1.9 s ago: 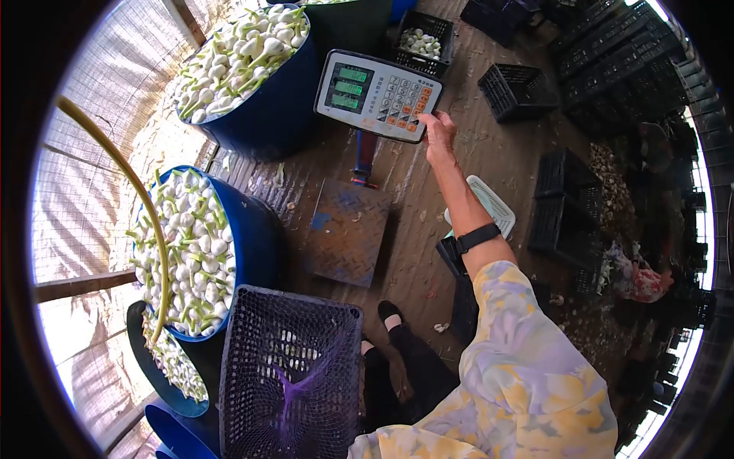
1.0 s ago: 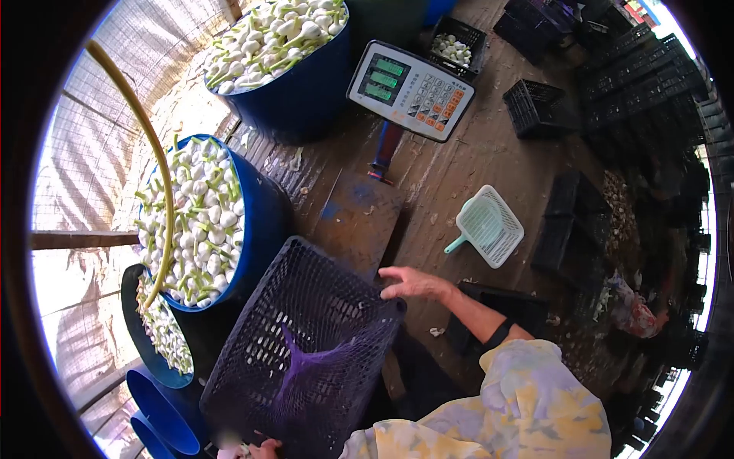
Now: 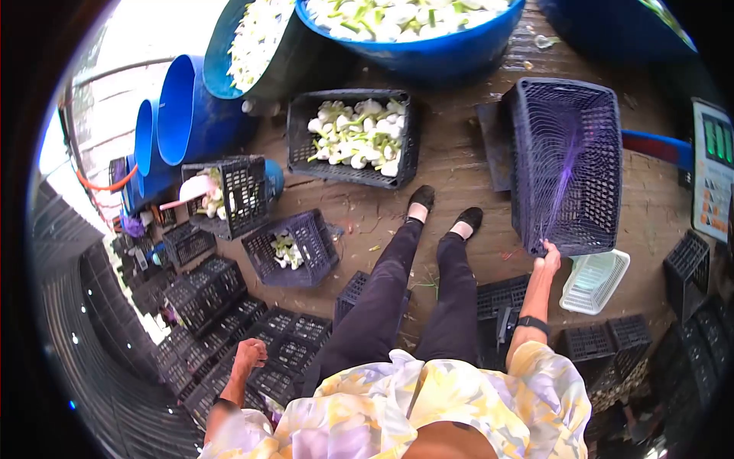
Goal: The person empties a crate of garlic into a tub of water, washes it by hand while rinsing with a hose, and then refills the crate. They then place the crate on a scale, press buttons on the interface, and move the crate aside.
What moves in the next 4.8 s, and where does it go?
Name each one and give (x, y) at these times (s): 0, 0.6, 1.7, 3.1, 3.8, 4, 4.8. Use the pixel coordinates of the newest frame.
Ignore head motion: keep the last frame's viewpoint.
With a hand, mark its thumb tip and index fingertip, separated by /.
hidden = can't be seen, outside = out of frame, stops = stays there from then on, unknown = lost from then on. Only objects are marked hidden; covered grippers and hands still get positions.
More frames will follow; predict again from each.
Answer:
dark crate lined with purple net: (565, 166) (562, 126) stops
black perforated crate: (352, 138) (352, 138) (357, 142) (389, 118) stops
dark crate lined with purple net: (289, 249) (289, 249) (289, 249) (287, 245) (205, 289) (203, 273) (596, 238)
left hand: (259, 344)/(264, 346) (247, 240)/(252, 238) (289, 126)/(292, 135) (261, 249)/(263, 249) (182, 328)/(184, 330) (166, 319)/(169, 315) unknown
right hand: (545, 242)/(547, 240) (477, 234)/(480, 233) (404, 159)/(406, 162) (302, 256)/(310, 255) (225, 261)/(227, 261) (238, 246)/(236, 241) (587, 239)/(579, 230)

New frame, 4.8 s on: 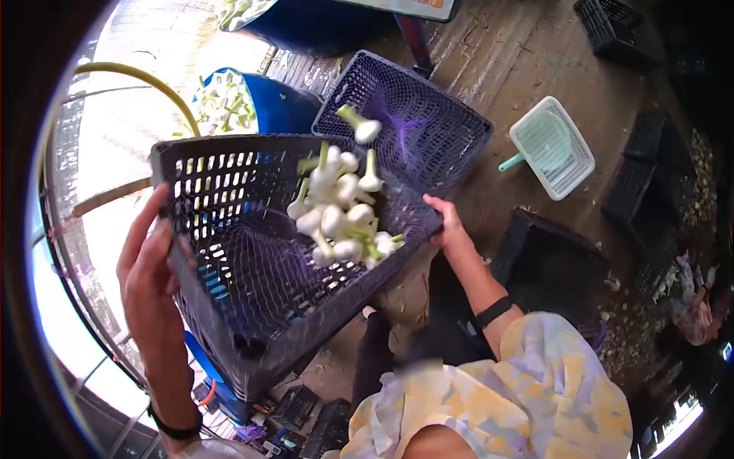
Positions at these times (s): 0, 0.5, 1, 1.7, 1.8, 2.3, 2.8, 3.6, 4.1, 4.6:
dark crate lined with purple net: (287, 252) (303, 210) (291, 190) (300, 341) (307, 359) (351, 377) (375, 316) (370, 368) (368, 392) (377, 397)
garlic bulb with green stalk: hidden (537, 72) (537, 72) (537, 72) (537, 72) (537, 72) (537, 72) (558, 118) (572, 164) (352, 185)
left hand: (172, 222)/(174, 190) (251, 82)/(252, 75) (233, 34)/(237, 28) (278, 417)/(275, 416) (293, 427)/(291, 427) (344, 412)/(344, 414) (422, 295)/(420, 298) unknown
right hand: (419, 198)/(408, 202) (423, 188)/(412, 190) (424, 175)/(409, 177) (288, 288)/(285, 278) (288, 294)/(290, 281) (510, 305)/(516, 306) (556, 103)/(556, 106) unknown

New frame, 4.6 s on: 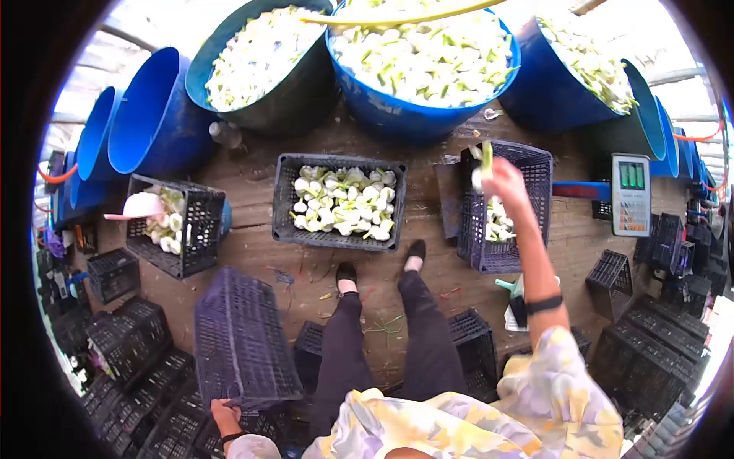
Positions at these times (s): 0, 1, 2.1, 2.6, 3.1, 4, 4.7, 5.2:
black perforated crate: (339, 202) (339, 202) (339, 202) (345, 182) (364, 181) (576, 204) (587, 198) (596, 184)
dark crate lined with purple net: (244, 339) (246, 329) (248, 313) (248, 313) (248, 313) hidden hidden hidden
left hand: (216, 393)/(224, 395) (225, 361)/(227, 362) (230, 244)/(232, 242) (288, 167)/(284, 165) (320, 156)/(315, 160) (689, 217)/(680, 216) (690, 225)/(683, 223) (697, 221)/(691, 219)
right hand: (488, 178)/(488, 171) (449, 88)/(453, 91) (326, 201)/(331, 204) (392, 205)/(405, 207) (429, 208)/(431, 211) (568, 244)/(563, 241) (552, 244)/(548, 236) (562, 235)/(558, 229)

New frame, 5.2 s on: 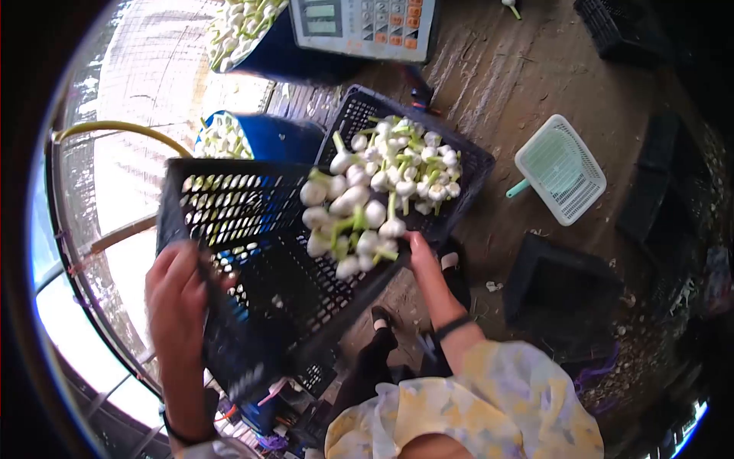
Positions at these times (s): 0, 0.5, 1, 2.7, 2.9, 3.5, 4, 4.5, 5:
black perforated crate: (281, 270) (286, 264) (295, 336) (327, 319) stops
garlic bulb with green stalk: (510, 5) (510, 5) (510, 5) (510, 5) (510, 5) (518, 10) (521, 30) (576, 147) (301, 233)
left hand: (186, 245)/(200, 246) (204, 225)/(212, 229) (238, 380)/(235, 384) (370, 381)/(364, 385) (423, 361)/(420, 370) (517, 87)/(521, 89) (652, 377)/(658, 380) (490, 444)/(491, 443) (539, 458)/(542, 455)
right hand: (400, 236)/(393, 234) (400, 240)/(393, 240) (380, 282)/(378, 283) (659, 171)/(656, 175) (638, 72)/(637, 76) (516, 15)/(520, 14) (521, 25)/(528, 24) (570, 166)/(583, 163) (295, 261)/(302, 256)

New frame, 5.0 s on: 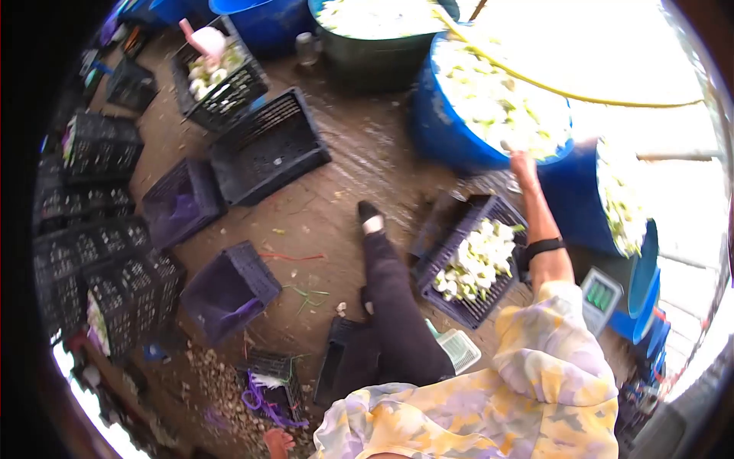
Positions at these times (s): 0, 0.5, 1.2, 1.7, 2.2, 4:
black perforated crate: (268, 147) (268, 147) (282, 149) (287, 197) (270, 229) hidden
pink plastic scoop: (208, 42) (208, 42) (208, 42) (208, 42) (208, 42) (209, 64)
left hand: (278, 427)/(280, 426) (248, 210)/(254, 221) (274, 175)/(275, 177) (272, 241)/(269, 239) (236, 280)/(239, 276) (158, 260)/(164, 261)
right hand: (509, 154)/(510, 163) (512, 138)/(512, 144) (461, 215)/(465, 214) (282, 203)/(280, 203) (248, 234)/(249, 235) (174, 55)/(177, 51)

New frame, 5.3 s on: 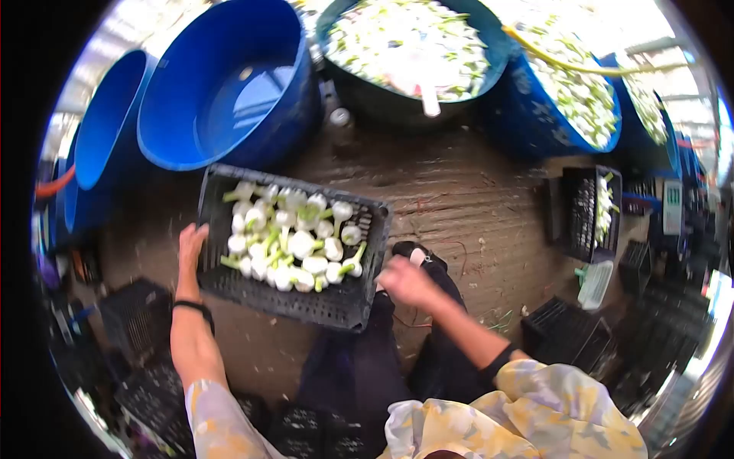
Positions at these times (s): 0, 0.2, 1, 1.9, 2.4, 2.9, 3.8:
black perforated crate: (292, 246) (299, 247) (546, 221) (596, 187) (632, 219) (625, 223) (599, 240)
handful of garlic bulbs: hidden hidden hidden hidden hidden (639, 212) (691, 242)
left hand: (207, 228)/(205, 233) (217, 246)/(219, 246) (724, 291)/(719, 299) (706, 237)/(705, 238) (699, 247)/(699, 247) (698, 247)/(697, 247) (705, 259)/(705, 262)
right hand: (390, 266)/(393, 260) (412, 272)/(416, 270) (657, 274)/(653, 266) (660, 244)/(657, 241) (646, 219)/(648, 213) (641, 214)/(640, 210) (693, 242)/(690, 237)

